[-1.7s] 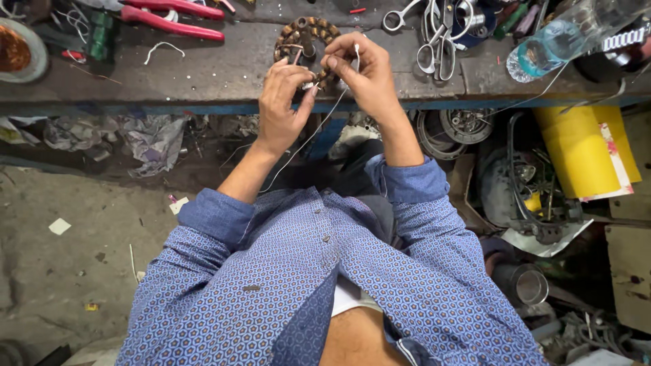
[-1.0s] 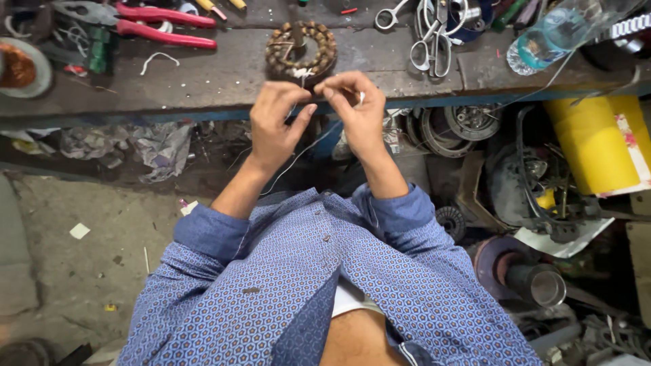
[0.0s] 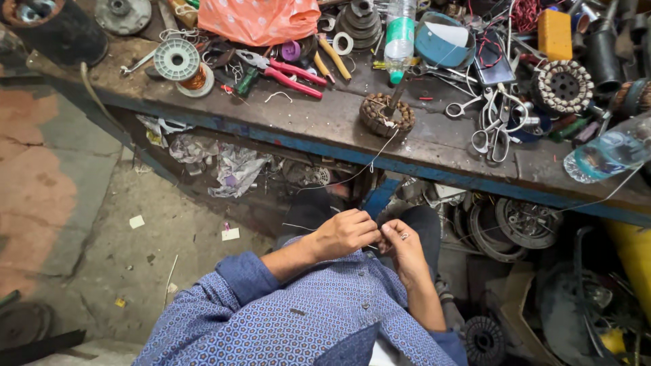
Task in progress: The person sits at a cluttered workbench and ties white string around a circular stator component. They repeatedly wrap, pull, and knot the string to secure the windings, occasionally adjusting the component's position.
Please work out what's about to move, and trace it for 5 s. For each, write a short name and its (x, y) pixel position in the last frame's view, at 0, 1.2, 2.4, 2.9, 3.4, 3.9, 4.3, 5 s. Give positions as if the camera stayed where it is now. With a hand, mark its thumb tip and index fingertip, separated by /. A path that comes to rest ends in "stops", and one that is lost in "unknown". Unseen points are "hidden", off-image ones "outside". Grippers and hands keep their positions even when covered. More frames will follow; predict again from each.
circular stator with shaft: (388, 114) (388, 114) (388, 114) (388, 114) (385, 98) (392, 94) (388, 90) (393, 88)
long white string: (305, 227) (305, 220) (345, 200) (367, 164) (363, 143) (369, 158) (356, 167) (360, 161)
left hand: (370, 243)/(375, 235) (360, 227)/(364, 222) (394, 103)/(392, 100) (396, 109)/(397, 99) (398, 106)/(384, 105) (397, 96)/(399, 87) (393, 92)/(391, 87) (391, 90)/(392, 80)
right hand: (386, 228)/(383, 232) (382, 229)/(372, 230) (417, 136)/(418, 135) (409, 124)/(410, 124) (401, 117)/(404, 111) (408, 110)/(411, 106) (401, 106)/(402, 95) (412, 101)/(411, 100)

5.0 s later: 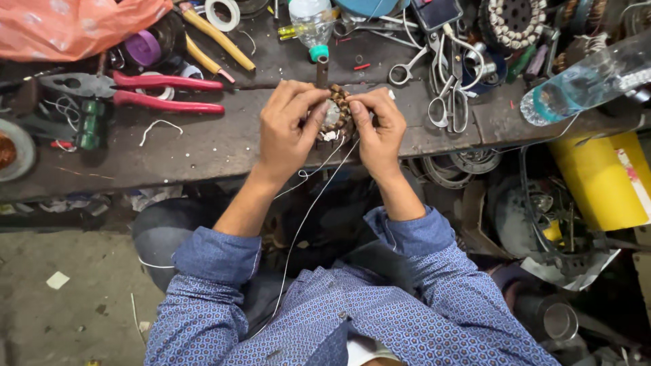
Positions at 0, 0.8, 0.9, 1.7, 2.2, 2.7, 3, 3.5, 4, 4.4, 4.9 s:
long white string: (313, 201) (299, 225) (302, 225) (314, 238) (311, 238) (314, 236) (310, 229) (318, 239) (314, 238) (307, 230) (320, 220)
left hand: (326, 103)/(324, 92) (335, 120)/(332, 111) (335, 126)/(336, 114) (354, 140)/(345, 137) (356, 156)/(356, 145) (369, 149)/(358, 147) (360, 141)/(352, 128) (357, 151)/(356, 139) (348, 142)/(343, 126) (351, 146)/(347, 133) (347, 147)/(344, 136)
right hand: (352, 102)/(350, 100) (351, 113)/(348, 103) (354, 120)/(350, 109) (361, 142)/(363, 137) (376, 141)/(374, 143) (374, 145)/(375, 140) (375, 137)/(375, 131) (376, 138)/(374, 139) (371, 137)/(372, 131) (367, 138)/(364, 144) (364, 142)/(360, 143)

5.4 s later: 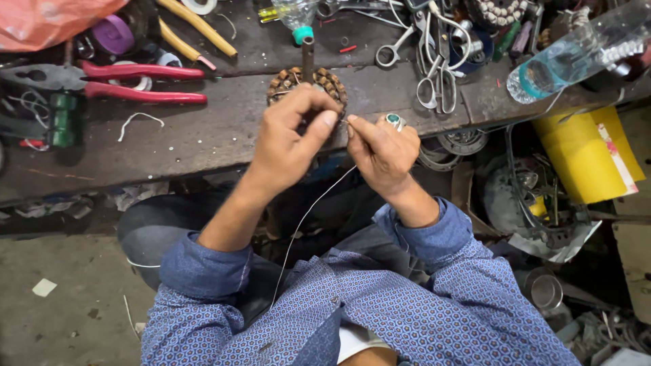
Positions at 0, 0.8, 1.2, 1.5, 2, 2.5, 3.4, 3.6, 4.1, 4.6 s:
long white string: (307, 211) (309, 210) (309, 207) (325, 217) (321, 202) (314, 195) (306, 192) (307, 199) (312, 202) (277, 186)
left hand: (331, 117)/(332, 113) (339, 123)/(331, 116) (320, 109)/(311, 107) (321, 94)/(282, 65) (318, 132)/(298, 73) (315, 141)/(300, 83) (318, 138)/(297, 83) (319, 138)/(297, 83) (314, 137)/(295, 82) (309, 131)/(288, 80)
right hand: (348, 124)/(352, 118) (349, 124)/(349, 122) (351, 127)/(358, 128) (377, 124)/(391, 132) (356, 108)/(357, 99) (341, 112)/(343, 103) (323, 122)/(325, 107) (329, 125)/(327, 117) (359, 148)/(348, 144) (321, 181)/(326, 171)

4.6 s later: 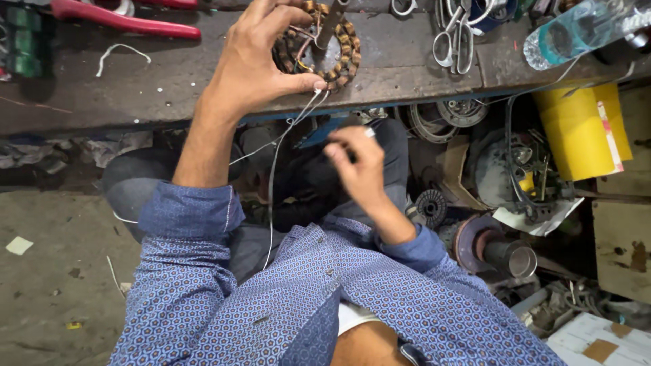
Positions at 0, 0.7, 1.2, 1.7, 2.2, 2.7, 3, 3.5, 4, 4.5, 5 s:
circular stator with shaft: (318, 49) (324, 49) (327, 54) (353, 40) stops
long white string: (279, 147) (294, 160) (294, 150) (298, 147) (297, 147) (293, 152) (301, 137) (296, 92) (377, 73) (382, 91) (360, 113)
left hand: (317, 88)/(300, 26) (320, 92)/(304, 29) (318, 83)/(305, 31) (316, 104)/(307, 86) (325, 92)/(309, 88) (328, 86)/(314, 89) (330, 78)/(324, 80) outside outside outside (367, 16)/outside
right hand: (326, 145)/(332, 135) (342, 124)/(343, 132) (327, 165)/(331, 165) (324, 158)/(331, 158) (331, 156)/(337, 156) (330, 156)/(334, 155) (329, 158)/(333, 156) (398, 142)/(402, 142) (497, 144)/(497, 148) (518, 175)/(516, 178) (391, 158)/(397, 149)

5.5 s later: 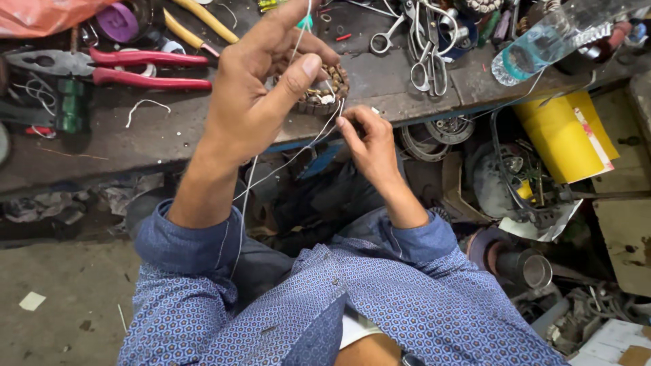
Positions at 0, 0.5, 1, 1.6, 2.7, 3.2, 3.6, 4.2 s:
circular stator with shaft: (319, 88) (319, 88) (326, 85) (338, 82) (330, 91) (330, 91) (318, 80) (322, 79)
long white string: (325, 127) (352, 122) (367, 131) (376, 148) (376, 118) (369, 135) (371, 141) (366, 164)
left hand: (315, 63)/(309, 1) (310, 58)/(334, 26) (340, 85)/(339, 48) (344, 82)/(333, 95) (331, 63)/(339, 45) (333, 69)/(334, 35) (354, 83)/(342, 84) (352, 126)/(345, 108)
right hand: (338, 121)/(343, 120) (376, 147)/(381, 151) (429, 183)/(431, 185) (407, 181)/(417, 174) (423, 147)/(417, 155) (415, 175)/(411, 183) (423, 191)/(420, 196) (420, 191)/(437, 179)

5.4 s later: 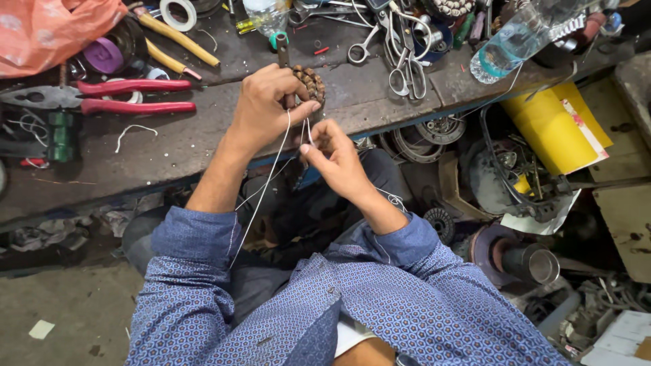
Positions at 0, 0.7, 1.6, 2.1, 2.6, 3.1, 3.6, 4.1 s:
circular stator with shaft: (297, 91) (292, 89) (277, 98) (276, 100) (281, 102) (276, 101) stops
long white string: (308, 132) (320, 129) (318, 156) (338, 161) (325, 163) (312, 152) (330, 161) (340, 160)
left hand: (315, 106)/(301, 101) (306, 106)/(294, 95) (282, 152)/(281, 130) (284, 139)/(274, 126) (282, 140)/(277, 124) (279, 129)/(271, 124) stops
right hand: (304, 147)/(312, 142) (350, 149)/(348, 160) (353, 186)/(357, 196) (446, 205)/(456, 207) (356, 170)/(362, 163) (338, 173)/(334, 176) (382, 197)/(382, 196) (410, 200)/(406, 204)

